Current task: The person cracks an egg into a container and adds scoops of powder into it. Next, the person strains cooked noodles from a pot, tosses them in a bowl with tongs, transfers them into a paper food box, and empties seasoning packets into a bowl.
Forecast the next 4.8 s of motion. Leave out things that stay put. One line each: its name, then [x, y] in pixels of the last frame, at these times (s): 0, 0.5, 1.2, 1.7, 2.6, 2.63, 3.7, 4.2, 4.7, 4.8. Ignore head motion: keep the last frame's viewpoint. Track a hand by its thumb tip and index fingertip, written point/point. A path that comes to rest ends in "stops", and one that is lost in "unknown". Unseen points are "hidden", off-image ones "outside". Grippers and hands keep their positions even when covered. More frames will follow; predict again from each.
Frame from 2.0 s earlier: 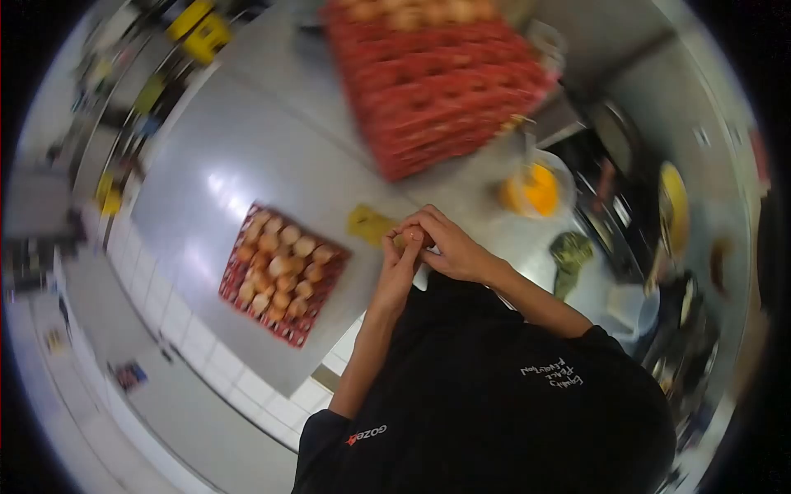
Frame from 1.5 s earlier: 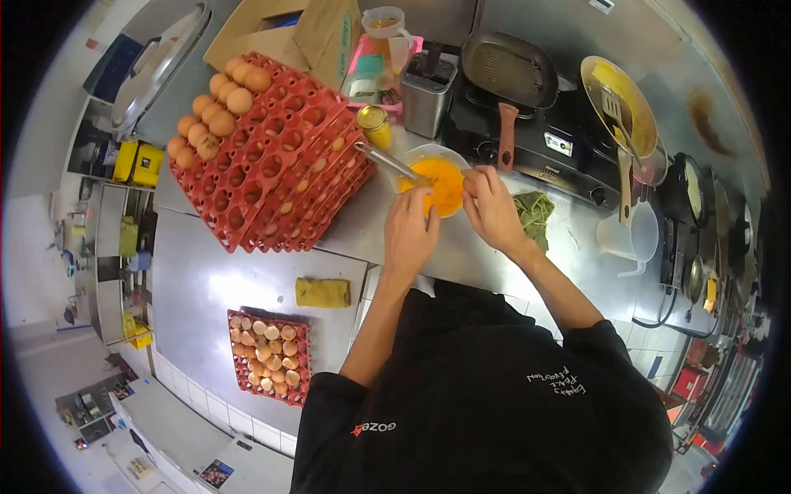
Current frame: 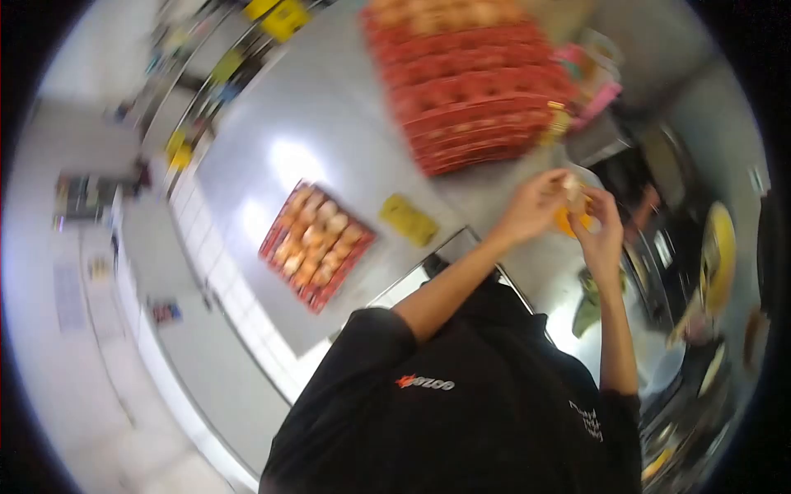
brown egg: [572, 191] [278, 240] hidden hidden hidden hidden hidden hidden hidden hidden
small metal spoon: hidden hidden hidden hidden hidden hidden [559, 116] [609, 155] [619, 191] [610, 159]
left hand: [564, 197]/[565, 174] [272, 241]/[274, 235] [294, 198]/[280, 182] [587, 105]/[587, 95] [563, 119]/[559, 108] [565, 117]/[560, 105] [607, 86]/[592, 77] [603, 84]/[588, 76] [595, 90]/[585, 82] [587, 85]/[579, 76]
right hand: [573, 212]/[583, 192] [293, 260]/[283, 233] [570, 121]/[570, 110] [574, 127]/[574, 123] [577, 131]/[576, 121] [577, 131]/[575, 121] [569, 120]/[565, 123] [631, 178]/[626, 173] [622, 219]/[624, 208] [623, 181]/[622, 172]

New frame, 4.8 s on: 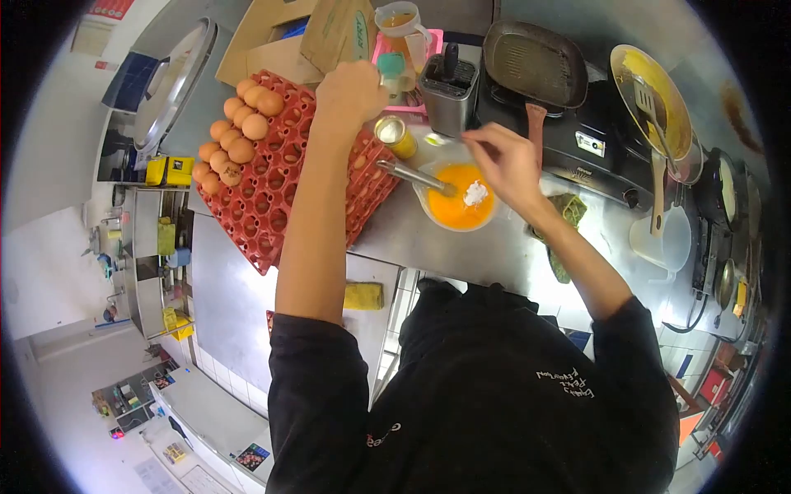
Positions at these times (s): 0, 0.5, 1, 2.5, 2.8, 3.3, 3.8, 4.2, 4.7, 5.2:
small metal spoon: [445, 140] hidden hidden [381, 89] [363, 74] [399, 98] [468, 157] hidden hidden hidden
clear plastic jug of eggs: [460, 194] [460, 194] [460, 194] [460, 194] [460, 194] [460, 194] [460, 194] [461, 194] [466, 226] [468, 230]
metal-handled whisk: [414, 175] [414, 175] [414, 175] [414, 175] [414, 175] [414, 175] [414, 175] [416, 174] [440, 185] [466, 198]
left hand: [379, 89]/[369, 86] [401, 105]/[392, 98] [423, 136]/[416, 121] [375, 304]/[367, 293] [375, 309]/[366, 297] [409, 295]/[403, 283] [487, 246]/[484, 230] [478, 216]/[485, 211] [465, 255]/[470, 255] [478, 256]/[479, 252]
right hand: [473, 147]/[467, 139] [429, 135]/[427, 119] [396, 46]/[391, 40] [390, 89]/[394, 88] [375, 83]/[381, 76] [434, 118]/[434, 121] [504, 184]/[501, 175] [377, 90]/[374, 87] [495, 202]/[500, 189] [602, 367]/[603, 362]

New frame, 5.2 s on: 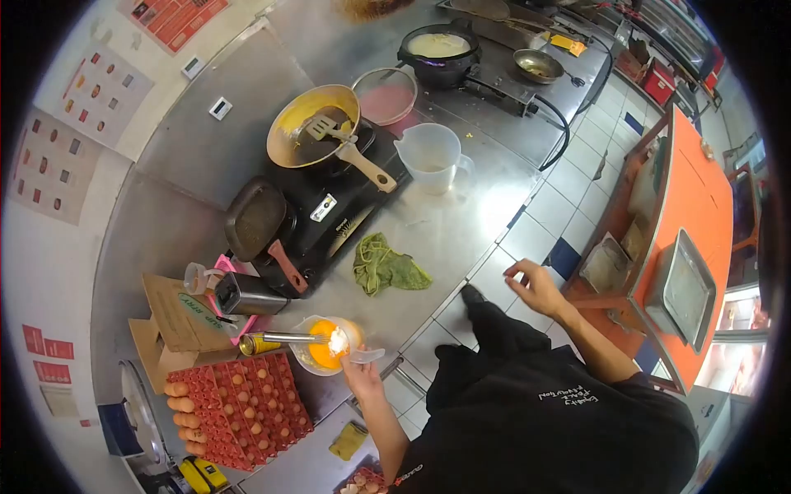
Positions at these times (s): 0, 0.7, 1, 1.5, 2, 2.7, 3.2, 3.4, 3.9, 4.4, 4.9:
clear plastic jug of eggs: [328, 345] [426, 284] [446, 242] [443, 229] [437, 229] stops
metal-handled whisk: [293, 337] [377, 262] [408, 211] [413, 202] [407, 203] stops
fine mesh strainer: [384, 96] [384, 96] [389, 89] [418, 13] [442, 13] [453, 25] [460, 18] [462, 6] [462, 4] [469, 5] [468, 1]
left hand: [340, 352]/[351, 346] [455, 291]/[449, 287] [479, 250]/[468, 253] [483, 225]/[470, 234] [463, 227]/[458, 231] [508, 250]/[499, 262] [530, 266]/[527, 281] [535, 275]/[535, 288] [545, 271]/[538, 287] [545, 273]/[540, 288] [545, 288]/[542, 290]
right hand: [509, 281]/[508, 276] [437, 118]/[441, 114] [409, 113]/[413, 115] [464, 45]/[466, 47] [489, 25]/[487, 21] [483, 48]/[487, 54] [484, 43]/[491, 45] [488, 38]/[496, 41] [481, 28]/[490, 32] [486, 26]/[494, 30] [488, 28]/[497, 31]

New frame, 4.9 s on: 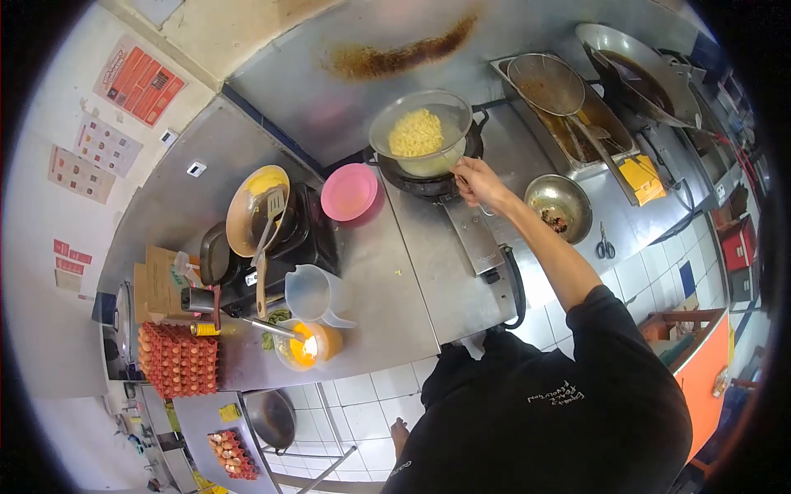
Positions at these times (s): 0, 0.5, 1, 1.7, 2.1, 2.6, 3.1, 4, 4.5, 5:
fine mesh strainer: [420, 126] [480, 116] [570, 184] [527, 133] [339, 176] [347, 183] stops
cooked yellow noodles: [415, 133] [467, 121] [567, 197] [551, 214] stops
instant noodle packet: hidden hidden hidden hidden hidden hidden [731, 387] [706, 399] [664, 276] [557, 272]
instant noodle packet: hidden hidden hidden hidden hidden hidden hidden hidden [606, 280] [559, 273]
left hand: [403, 422]/[403, 420] [402, 425]/[403, 418] [393, 396]/[393, 400] [382, 407]/[384, 407] [377, 430]/[380, 430] [387, 371]/[387, 369] [539, 309]/[534, 306] [524, 365]/[510, 362] [623, 313]/[624, 275] [515, 290]/[516, 286]
right hand: [452, 168]/[464, 177] [532, 184]/[534, 191] [609, 244]/[611, 240] [549, 224]/[546, 227] [354, 226]/[361, 220] [454, 312]/[465, 318] [672, 378]/[676, 379] [700, 394]/[695, 397] [613, 289]/[600, 283] [571, 262]/[583, 248]

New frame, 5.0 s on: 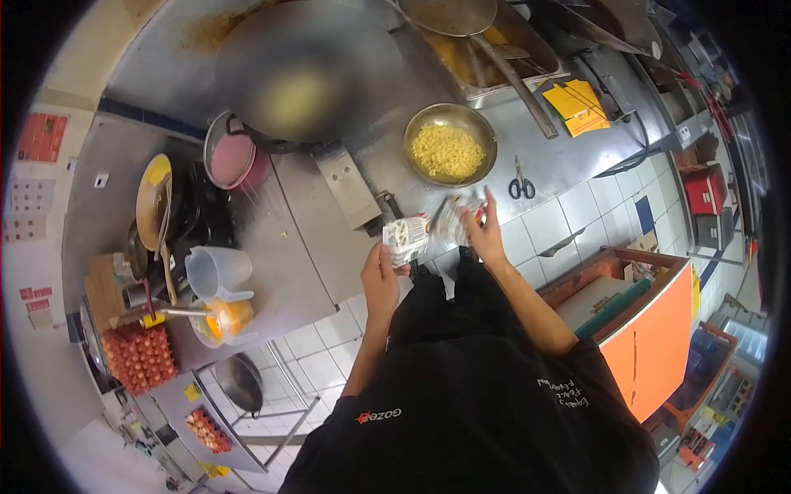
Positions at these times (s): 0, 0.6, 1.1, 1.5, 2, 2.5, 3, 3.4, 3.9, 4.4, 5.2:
instant noodle packet: [405, 240] [434, 226] [322, 272] [267, 296] [264, 297] [299, 278] [321, 271] [312, 263] [290, 272] [286, 286] [286, 284]
instant noodle packet: [457, 220] [470, 211] stops
black-handled scissors: [520, 183] [520, 183] [520, 183] [520, 183] [520, 183] [520, 183] [525, 178] [535, 191] [409, 244] [356, 269] [338, 266]
left hand: [388, 248]/[394, 242] [421, 241]/[414, 241] [369, 266]/[368, 254] [319, 280]/[315, 276] [320, 280]/[315, 277] [327, 268]/[327, 259] [318, 253]/[320, 252] [310, 252]/[312, 251] [320, 257]/[321, 253] [329, 266]/[329, 263] [326, 261]/[327, 259]
right hand: [465, 209]/[485, 190] [427, 242]/[420, 225] [380, 261]/[378, 256] [324, 277]/[326, 275] [332, 276]/[334, 275] [361, 241]/[360, 238] [514, 183]/[523, 175] [533, 193]/[543, 189] [411, 266]/[408, 239] [369, 277]/[357, 255] [344, 275]/[340, 248]

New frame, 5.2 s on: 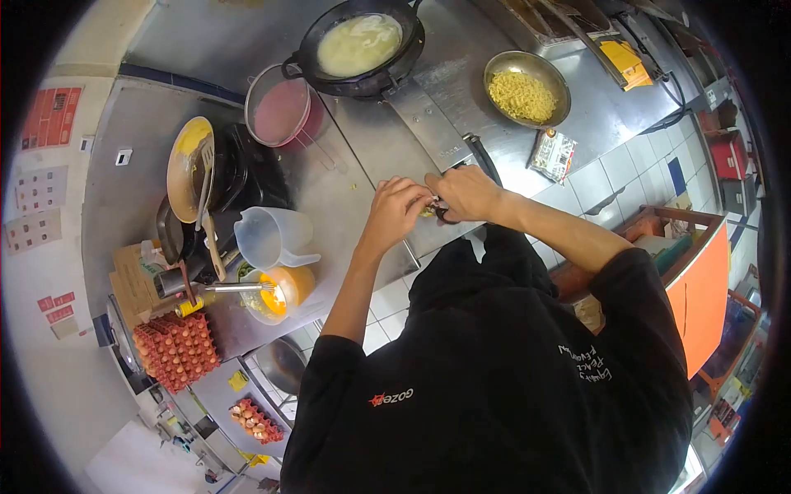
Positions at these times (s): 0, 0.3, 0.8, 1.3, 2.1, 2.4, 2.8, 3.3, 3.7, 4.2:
instant noodle packet: [428, 207] [423, 208] [407, 198] [401, 204] [414, 201] [394, 179] [371, 147] [382, 190] [373, 202] [371, 201]
instant noodle packet: [551, 154] [551, 154] [551, 154] [551, 154] [551, 154] [551, 154] [551, 154] [553, 153] [554, 153] [520, 212]
black-handled scissors: [439, 207] [429, 214] [461, 206] [467, 199] [467, 199] [467, 199] [467, 199] [467, 199] [467, 199] hidden
dry noodle block: hidden hidden hidden hidden [409, 198] [385, 164] [362, 97] [350, 58] [371, 41] [371, 41]
left hand: [427, 201]/[427, 200] [419, 200]/[421, 199] [369, 189]/[378, 189] [348, 198]/[353, 194] [431, 215]/[393, 181] [410, 190]/[364, 160] [388, 150]/[340, 137] [376, 186]/[358, 181] [369, 214]/[341, 212] [523, 195]/[520, 185]
right hand: [445, 218]/[440, 187] [435, 213]/[430, 191] [463, 222]/[471, 201] [414, 214]/[411, 195] [413, 211]/[422, 198] [393, 173]/[405, 159] [372, 90]/[385, 86] [368, 68]/[368, 63] [552, 154]/[580, 147] [516, 222]/[524, 187]

